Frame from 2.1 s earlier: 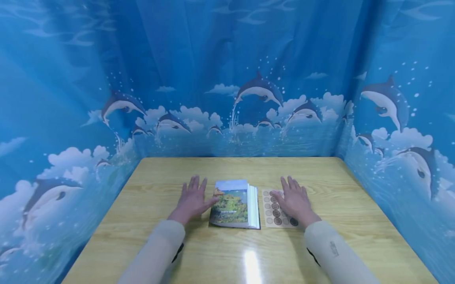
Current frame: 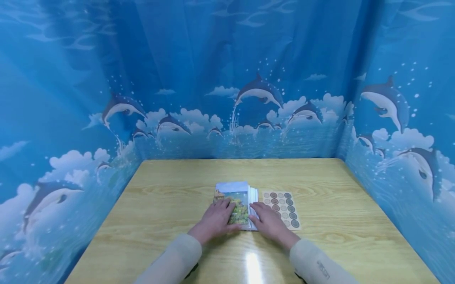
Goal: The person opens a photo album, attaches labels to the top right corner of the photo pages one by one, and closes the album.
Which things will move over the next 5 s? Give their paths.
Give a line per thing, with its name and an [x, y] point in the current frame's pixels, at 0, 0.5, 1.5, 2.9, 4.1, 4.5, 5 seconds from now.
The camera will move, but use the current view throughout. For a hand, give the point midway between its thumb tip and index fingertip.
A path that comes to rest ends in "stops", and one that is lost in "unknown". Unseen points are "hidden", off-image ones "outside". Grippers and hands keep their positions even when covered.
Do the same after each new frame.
photo album: [236, 207] [237, 206] [235, 204] [219, 204] stops
left hand: [238, 215] [238, 215] [232, 209] [183, 203] [193, 205] [213, 206] [228, 211]

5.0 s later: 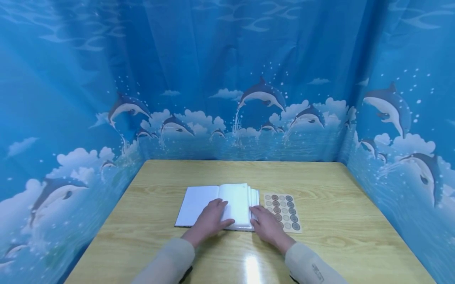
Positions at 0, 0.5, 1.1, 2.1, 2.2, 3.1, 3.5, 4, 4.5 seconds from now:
left hand: [230, 212] [233, 217] [235, 218] [232, 218] [232, 217] [221, 207] [226, 209] [231, 214] [230, 213]

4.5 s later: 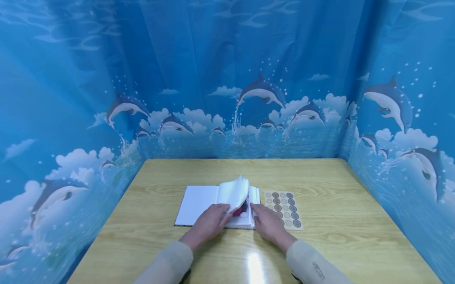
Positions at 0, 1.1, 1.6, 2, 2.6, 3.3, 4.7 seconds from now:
photo album: [222, 203] [221, 202] [221, 202] [221, 203] [220, 205] [221, 205] [235, 212]
left hand: [230, 211] [230, 211] [229, 210] [232, 215] [215, 210] [187, 206] [208, 223]

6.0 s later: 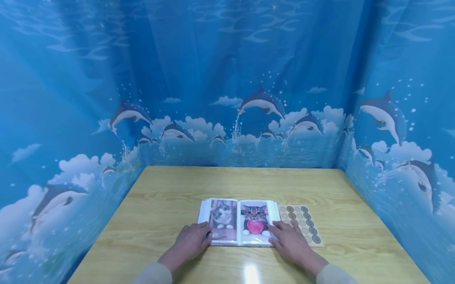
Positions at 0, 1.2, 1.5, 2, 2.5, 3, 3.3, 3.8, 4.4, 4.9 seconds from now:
sheet of round stickers: [300, 224] [300, 224] [300, 224] [300, 224] [300, 224] [300, 224] [300, 224] [302, 215] [298, 210] [294, 196]
left hand: [210, 234] [224, 216] [246, 210] [275, 216] [282, 220] [283, 225] [287, 227] [289, 227] [293, 221] [291, 205]

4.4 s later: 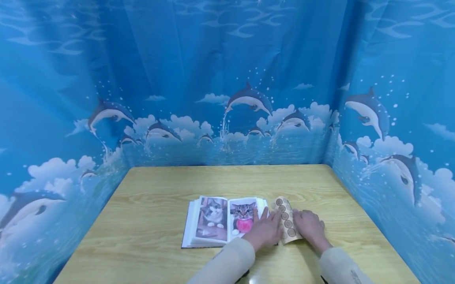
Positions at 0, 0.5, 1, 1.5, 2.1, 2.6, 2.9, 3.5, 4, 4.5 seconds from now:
sheet of round stickers: [286, 219] [282, 207] [277, 199] [272, 202] [271, 213] [273, 211] [266, 210] [256, 199] stops
left hand: [282, 218] [280, 203] [270, 196] [256, 195] [249, 199] [252, 212] [250, 211] stops
right hand: [296, 214] [286, 200] [285, 193] [287, 197] [284, 199] [281, 194] [273, 196] [253, 207] stops

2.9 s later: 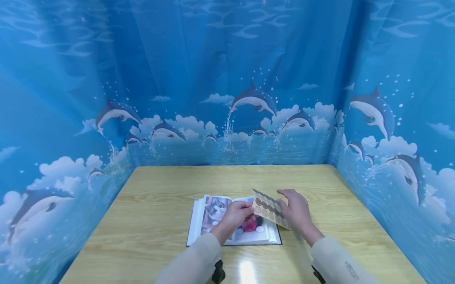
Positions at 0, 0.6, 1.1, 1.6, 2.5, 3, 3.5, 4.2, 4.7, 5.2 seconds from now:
sheet of round stickers: [271, 209] [260, 199] [262, 198] [262, 198] [261, 198] [261, 197] [261, 197] [260, 199] [266, 206] [281, 211]
round tan sticker: hidden hidden hidden hidden hidden hidden hidden [262, 204] [274, 198] [281, 195]
left hand: [254, 210] [252, 205] [254, 206] [255, 207] [255, 207] [254, 207] [254, 207] [251, 206] [252, 208] [267, 213]
right hand: [277, 195] [257, 206] [255, 207] [255, 208] [257, 207] [257, 207] [256, 208] [262, 205] [275, 197] [283, 195]

